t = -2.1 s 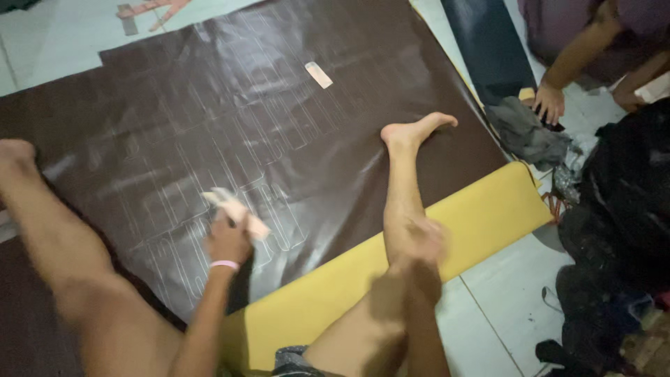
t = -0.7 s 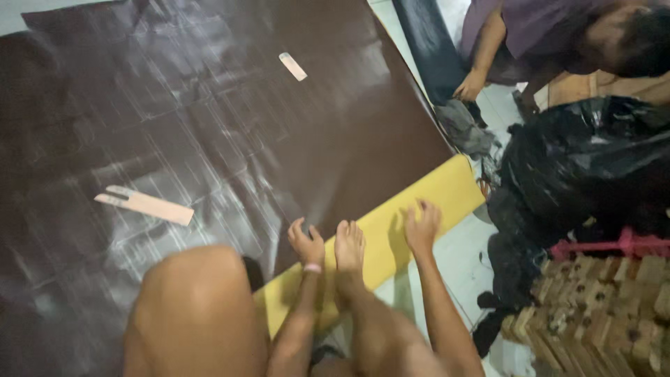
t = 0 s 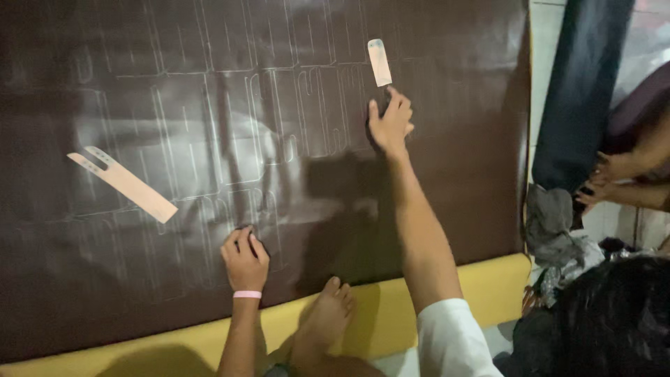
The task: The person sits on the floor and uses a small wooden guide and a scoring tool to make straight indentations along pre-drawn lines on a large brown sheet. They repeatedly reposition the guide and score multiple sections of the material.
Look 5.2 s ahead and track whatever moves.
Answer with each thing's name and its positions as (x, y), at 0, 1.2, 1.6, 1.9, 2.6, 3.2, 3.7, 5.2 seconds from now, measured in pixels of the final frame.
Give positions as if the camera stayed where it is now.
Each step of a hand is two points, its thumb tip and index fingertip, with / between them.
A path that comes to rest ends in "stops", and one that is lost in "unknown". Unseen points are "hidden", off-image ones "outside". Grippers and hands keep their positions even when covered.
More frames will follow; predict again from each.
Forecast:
small rounded peach template: (379, 63) (297, 155) (271, 202) (269, 201) (267, 200) (280, 194) (272, 198) (268, 202)
thin scoring tool: hidden hidden hidden hidden hidden hidden (258, 186) (287, 224)
left hand: (253, 236)/(249, 227) (233, 210)/(228, 203) (235, 215)/(232, 202) (249, 214)/(254, 198) (259, 222)/(256, 198) (285, 218)/(292, 200) (274, 220)/(284, 198) (264, 225)/(268, 213)
right hand: (373, 105)/(392, 88) (294, 171)/(306, 145) (280, 221)/(284, 192) (279, 228)/(284, 193) (276, 226)/(282, 193) (278, 222)/(270, 215) (270, 192)/(266, 187) (304, 231)/(292, 228)

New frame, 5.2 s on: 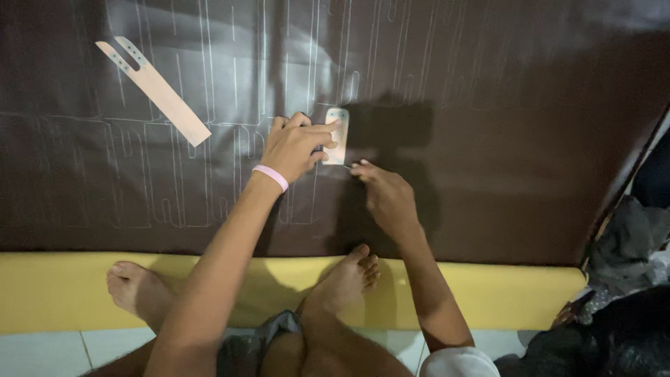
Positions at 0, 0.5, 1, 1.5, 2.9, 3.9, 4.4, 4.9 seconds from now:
small rounded peach template: (336, 136) (336, 135) (335, 136) (329, 178) (326, 189) stops
thin scoring tool: (351, 167) (350, 115) hidden hidden hidden hidden (320, 177) (327, 198)
left hand: (323, 161)/(330, 149) (323, 159)/(331, 148) (322, 161)/(331, 148) (317, 207)/(335, 186) (307, 203)/(314, 187) (331, 221)/(345, 202) (329, 217)/(325, 209) (300, 210)/(315, 200)
right hand: (367, 179)/(356, 172) (365, 130)/(357, 116) (369, 149)/(355, 135) (361, 195)/(367, 182) (331, 212)/(340, 185) (339, 193)/(336, 190) (347, 184)/(333, 178) (350, 211)/(340, 201)

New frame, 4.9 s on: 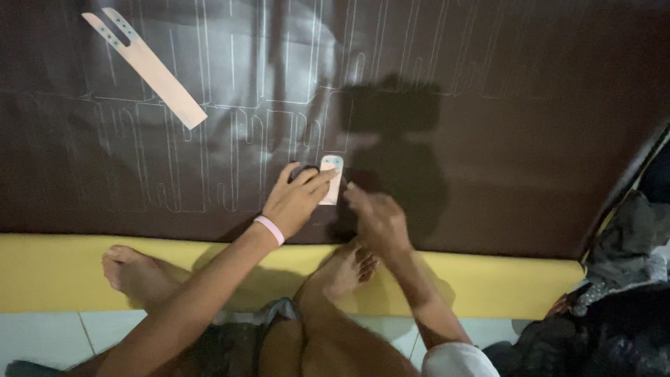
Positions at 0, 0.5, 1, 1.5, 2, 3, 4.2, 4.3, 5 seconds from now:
small rounded peach template: (330, 180) (331, 179) (329, 183) (357, 134) (363, 121) stops
thin scoring tool: (336, 189) (341, 209) (340, 168) hidden hidden hidden (367, 155) (379, 157) (373, 105)
left hand: (307, 199)/(322, 190) (308, 199)/(316, 199) (317, 200)/(320, 198) (343, 153)/(360, 142) (351, 140)/(373, 126) (363, 165)/(378, 150) (348, 146)/(363, 127) stops
right hand: (359, 204)/(350, 193) (359, 218)/(348, 211) (356, 182)/(348, 171) (381, 163)/(389, 146) (367, 155)/(377, 129) (363, 154)/(360, 148) (390, 173)/(376, 160) (401, 164)/(389, 154) (388, 113)/(382, 107)

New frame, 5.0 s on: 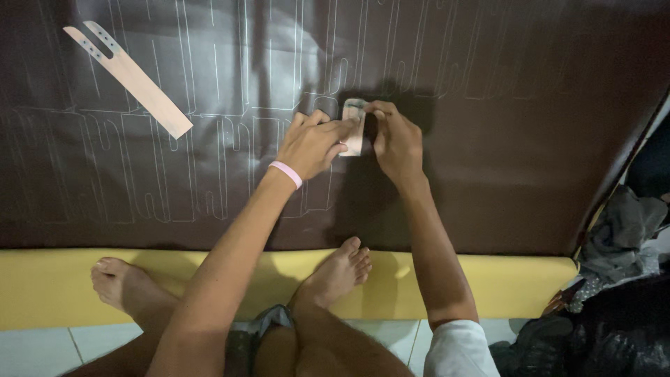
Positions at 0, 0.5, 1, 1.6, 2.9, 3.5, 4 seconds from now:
small rounded peach template: (353, 127) (339, 181) (341, 185) (342, 187) (347, 185) (345, 187) (342, 188)
thin scoring tool: (362, 107) (389, 145) (386, 156) hidden hidden (361, 173) (350, 174)
left hand: (343, 149)/(354, 126) (328, 208)/(342, 193) (330, 207)/(342, 193) (356, 234)/(356, 210) (328, 206)/(340, 200) (328, 206)/(341, 195) (323, 211)/(341, 192)
right hand: (378, 114)/(372, 108) (418, 155)/(405, 149) (414, 163)/(401, 158) (353, 205)/(344, 202) (367, 228)/(359, 222) (379, 183)/(371, 175) (368, 183)/(360, 172)

